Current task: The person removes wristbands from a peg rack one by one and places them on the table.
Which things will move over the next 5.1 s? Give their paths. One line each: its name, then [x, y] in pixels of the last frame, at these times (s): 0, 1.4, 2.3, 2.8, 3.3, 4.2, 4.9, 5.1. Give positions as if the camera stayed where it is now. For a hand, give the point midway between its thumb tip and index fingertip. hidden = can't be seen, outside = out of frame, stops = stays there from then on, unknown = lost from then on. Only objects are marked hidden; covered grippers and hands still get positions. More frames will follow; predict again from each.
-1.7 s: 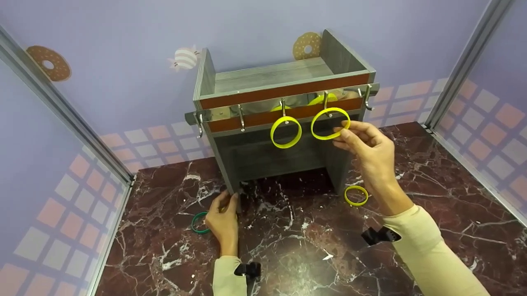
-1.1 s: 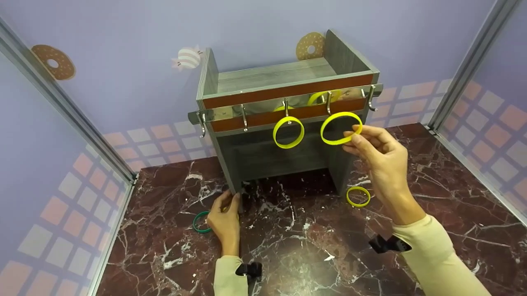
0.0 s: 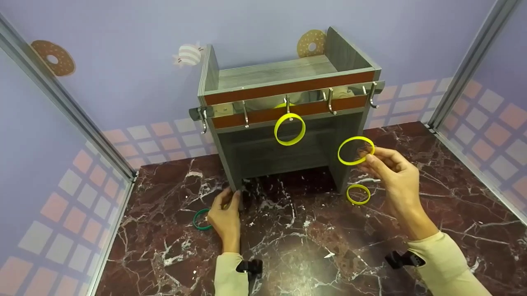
yellow wristband: [356, 150] [372, 166] [375, 175] [378, 180] [379, 183] [380, 187] stops
right hand: [365, 150] [379, 166] [382, 174] [384, 179] [387, 181] [387, 184] [389, 188] [388, 189]

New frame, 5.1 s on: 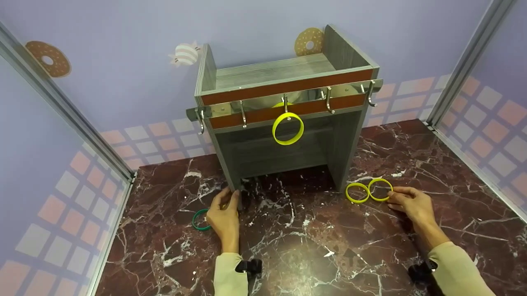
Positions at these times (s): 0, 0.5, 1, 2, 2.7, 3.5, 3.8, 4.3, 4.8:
right hand: [387, 187] [388, 187] [381, 184] [343, 168] [326, 159] [311, 152] [306, 147] [299, 139] [296, 136]

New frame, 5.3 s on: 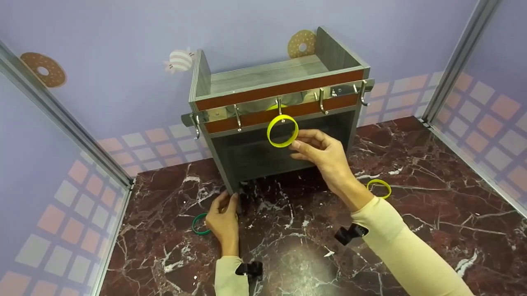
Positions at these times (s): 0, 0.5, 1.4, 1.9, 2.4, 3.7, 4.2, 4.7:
yellow wristband: [282, 131] [282, 131] [282, 130] [282, 131] [285, 134] [297, 142] [309, 147] [325, 151]
right hand: [291, 137] [290, 137] [293, 131] [294, 130] [296, 131] [308, 140] [320, 145] [335, 149]

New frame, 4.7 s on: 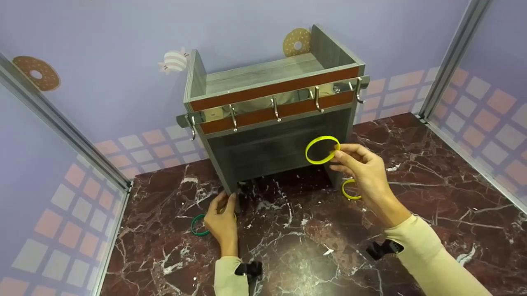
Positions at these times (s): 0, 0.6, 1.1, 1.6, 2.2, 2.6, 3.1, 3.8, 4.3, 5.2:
yellow wristband: [322, 150] [340, 152] [359, 150] [372, 151] [384, 155] [390, 159] [393, 167] [397, 174] [400, 177] [397, 182]
right hand: [332, 148] [349, 149] [368, 149] [381, 151] [393, 154] [398, 158] [401, 165] [405, 170] [407, 174] [404, 180]

